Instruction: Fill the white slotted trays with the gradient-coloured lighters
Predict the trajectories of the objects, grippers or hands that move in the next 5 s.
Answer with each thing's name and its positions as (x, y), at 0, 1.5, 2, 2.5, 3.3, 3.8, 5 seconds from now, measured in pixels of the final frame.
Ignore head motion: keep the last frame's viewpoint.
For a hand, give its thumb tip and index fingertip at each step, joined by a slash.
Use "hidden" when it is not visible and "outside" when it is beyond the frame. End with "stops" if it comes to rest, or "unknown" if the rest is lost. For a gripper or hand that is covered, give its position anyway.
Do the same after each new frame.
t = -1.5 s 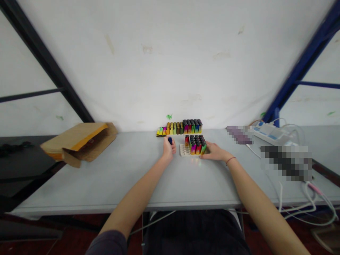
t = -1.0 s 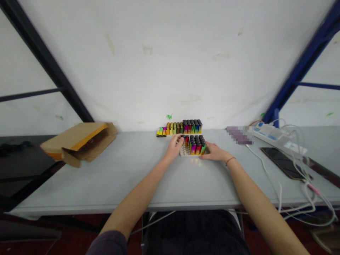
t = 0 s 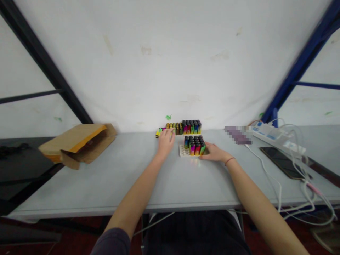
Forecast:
magenta-yellow gradient lighter: hidden (155, 134) (156, 134) (154, 142) (174, 144) (173, 140) (166, 143)
green-yellow gradient lighter: hidden hidden hidden (150, 145) (156, 145) (162, 146) (162, 146)
magenta-yellow gradient lighter: hidden (148, 132) (149, 133) (145, 142) (158, 142) stops
yellow gradient lighter: (158, 132) (145, 134) (144, 135) (140, 146) (153, 146) stops
left hand: (173, 134)/(175, 130) (156, 137)/(155, 132) (156, 137)/(155, 133) (154, 148)/(154, 144) (175, 145)/(172, 145) (177, 140)/(174, 137) (164, 136)/(167, 146)

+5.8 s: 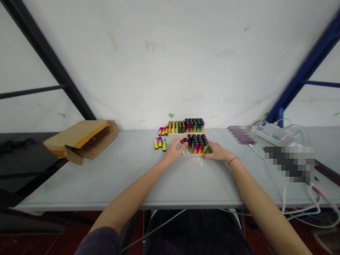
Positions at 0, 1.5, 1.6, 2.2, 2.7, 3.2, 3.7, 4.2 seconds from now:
green-yellow gradient lighter: (164, 145) (173, 137) (171, 138) (168, 139) (167, 140) (168, 140) (181, 139) (189, 145)
left hand: (186, 143)/(188, 139) (172, 133)/(174, 137) (169, 130)/(172, 135) (167, 133)/(168, 143) (163, 131)/(168, 142) (166, 132)/(168, 142) (184, 140)/(183, 139) (190, 147)/(191, 142)

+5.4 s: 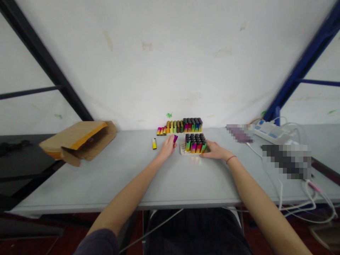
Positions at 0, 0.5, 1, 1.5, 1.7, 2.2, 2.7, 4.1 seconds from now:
magenta-yellow gradient lighter: (175, 140) (172, 143) (170, 142) (167, 140) (176, 140) (187, 147) stops
yellow gradient lighter: (154, 144) (154, 144) (154, 144) (154, 144) (154, 144) (154, 144) hidden (164, 139)
left hand: (173, 134)/(176, 141) (170, 137)/(172, 145) (166, 134)/(170, 143) (165, 135)/(169, 141) (175, 136)/(176, 138) (188, 148)/(189, 145) (164, 135)/(160, 133) (161, 133)/(164, 141)

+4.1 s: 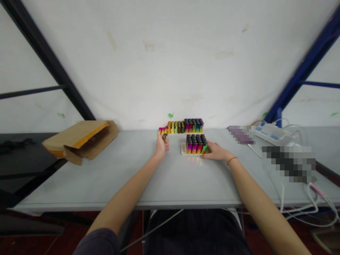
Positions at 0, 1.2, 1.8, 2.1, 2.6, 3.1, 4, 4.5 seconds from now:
yellow gradient lighter: (165, 139) (176, 136) (183, 139) stops
left hand: (162, 133)/(165, 141) (179, 135)/(177, 136) (185, 140)/(186, 137) (183, 141)/(184, 134) (165, 135)/(166, 132) (164, 141)/(163, 135) (169, 132)/(172, 142) (166, 134)/(170, 141)

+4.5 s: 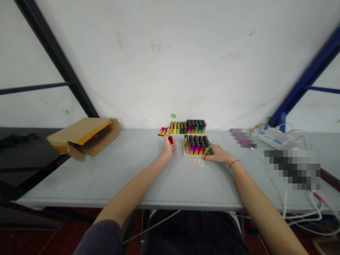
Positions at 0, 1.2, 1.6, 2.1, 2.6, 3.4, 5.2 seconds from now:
red gradient lighter: (171, 140) (184, 140) (185, 142) stops
left hand: (168, 134)/(172, 141) (185, 141)/(185, 137) (186, 142)/(186, 137) (167, 134)/(169, 129) (157, 135)/(157, 137) (167, 132)/(166, 135) unknown

